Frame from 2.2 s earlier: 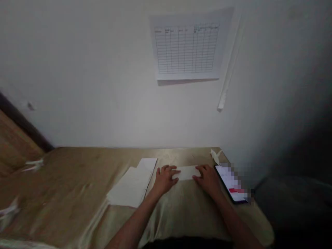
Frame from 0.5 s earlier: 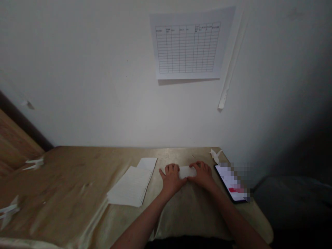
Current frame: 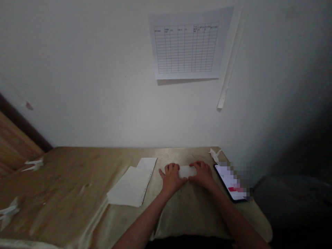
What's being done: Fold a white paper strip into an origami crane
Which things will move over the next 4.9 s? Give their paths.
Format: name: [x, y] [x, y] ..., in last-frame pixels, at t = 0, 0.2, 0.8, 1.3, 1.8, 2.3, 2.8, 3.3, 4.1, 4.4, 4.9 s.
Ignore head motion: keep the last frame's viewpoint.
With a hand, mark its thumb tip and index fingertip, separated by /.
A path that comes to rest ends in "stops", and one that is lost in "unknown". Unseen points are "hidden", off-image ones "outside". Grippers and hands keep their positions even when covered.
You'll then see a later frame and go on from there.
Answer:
left hand: [185, 178]/[179, 169] [183, 179]/[180, 169] [175, 180]/[177, 169] [175, 179]/[177, 169] [183, 178]/[178, 169] [185, 178]/[178, 168] [176, 180]/[177, 169] [172, 181]/[175, 170] [175, 178]/[174, 165] stops
right hand: [191, 179]/[191, 166] [193, 178]/[192, 166] [201, 177]/[195, 166] [199, 172]/[195, 167] [190, 179]/[193, 165] [189, 178]/[192, 164] [198, 178]/[195, 163] [203, 177]/[197, 165] [198, 176]/[197, 164] stops

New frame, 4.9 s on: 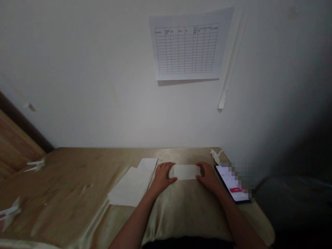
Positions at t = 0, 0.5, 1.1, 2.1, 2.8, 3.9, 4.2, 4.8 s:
white folding paper: [186, 172] [188, 174] [188, 175] [187, 180] [186, 176] stops
left hand: [175, 179]/[175, 165] [177, 174]/[175, 164] [175, 170]/[178, 175] [181, 185]/[183, 179] [182, 188]/[184, 176] [181, 179]/[182, 177] [177, 178]/[178, 164] [178, 178]/[180, 174]
right hand: [199, 177]/[197, 165] [198, 166]/[197, 171] [196, 175]/[198, 180] [196, 177]/[193, 167] [197, 180]/[188, 171] [196, 175]/[193, 173] [195, 173]/[195, 174] [195, 174]/[192, 169]

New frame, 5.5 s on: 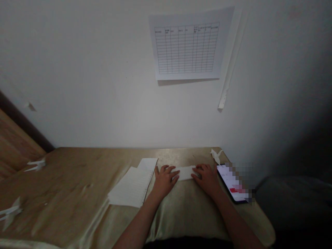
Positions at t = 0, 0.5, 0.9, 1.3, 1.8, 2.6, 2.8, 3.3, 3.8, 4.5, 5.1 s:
left hand: [178, 176]/[180, 172] [177, 176]/[180, 172] [177, 176]/[180, 172] [177, 177]/[179, 171] [180, 178]/[178, 172] [183, 179]/[180, 171] [184, 179]/[181, 171] [177, 180]/[179, 171] [173, 182]/[176, 172] stops
right hand: [194, 173]/[193, 170] [194, 173]/[194, 170] [194, 173]/[194, 170] [194, 173]/[194, 170] [194, 173]/[194, 170] [192, 175]/[194, 169] [188, 177]/[192, 168] [190, 178]/[192, 168] [194, 179]/[193, 168] [202, 179]/[192, 169] [204, 177]/[194, 169]

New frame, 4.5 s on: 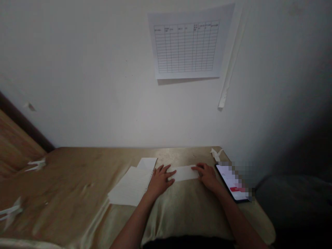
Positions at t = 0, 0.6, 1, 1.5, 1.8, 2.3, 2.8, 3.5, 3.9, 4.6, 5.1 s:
left hand: [173, 181]/[175, 172] [173, 181]/[175, 172] [179, 180]/[182, 173] [185, 180]/[182, 173] [187, 180]/[182, 171] [180, 181]/[180, 171] [173, 182]/[176, 171] [171, 182]/[174, 172] [175, 180]/[175, 173] [182, 180]/[176, 168] [175, 181]/[173, 168]
right hand: [202, 179]/[193, 168] [205, 176]/[194, 168] [194, 178]/[193, 168] [188, 179]/[192, 167] [188, 179]/[191, 166] [193, 178]/[192, 166] [200, 178]/[193, 167] [204, 177]/[194, 168] [196, 178]/[194, 167] [190, 178]/[194, 168] [199, 178]/[196, 166]

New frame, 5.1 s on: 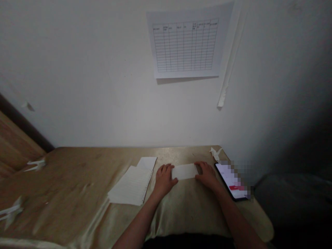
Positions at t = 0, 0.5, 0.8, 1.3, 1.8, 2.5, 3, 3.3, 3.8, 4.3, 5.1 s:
left hand: [175, 180]/[173, 167] [175, 182]/[175, 171] [176, 180]/[176, 171] [174, 180]/[176, 170] [179, 182]/[177, 171] [181, 185]/[178, 172] [182, 182]/[178, 172] [182, 184]/[177, 172] [182, 184]/[177, 171] [184, 183]/[184, 173] [184, 184]/[184, 172]
right hand: [199, 177]/[196, 165] [201, 175]/[195, 167] [198, 179]/[193, 166] [195, 177]/[191, 175] [194, 176]/[188, 177] [190, 171]/[188, 172] [189, 171]/[187, 171] [188, 171]/[187, 172] [188, 170]/[187, 172] [188, 170]/[188, 171] [186, 178]/[189, 167]

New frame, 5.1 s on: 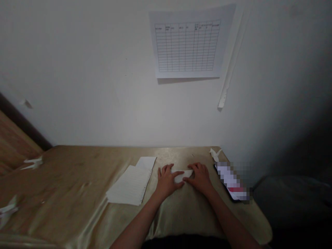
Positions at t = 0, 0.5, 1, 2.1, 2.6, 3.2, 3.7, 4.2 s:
right hand: [185, 178]/[188, 168] [189, 175]/[189, 164] [195, 171]/[191, 164] [196, 169]/[192, 166] [195, 172]/[191, 167] [188, 179]/[189, 165] [184, 184]/[187, 165] [187, 180]/[188, 165]

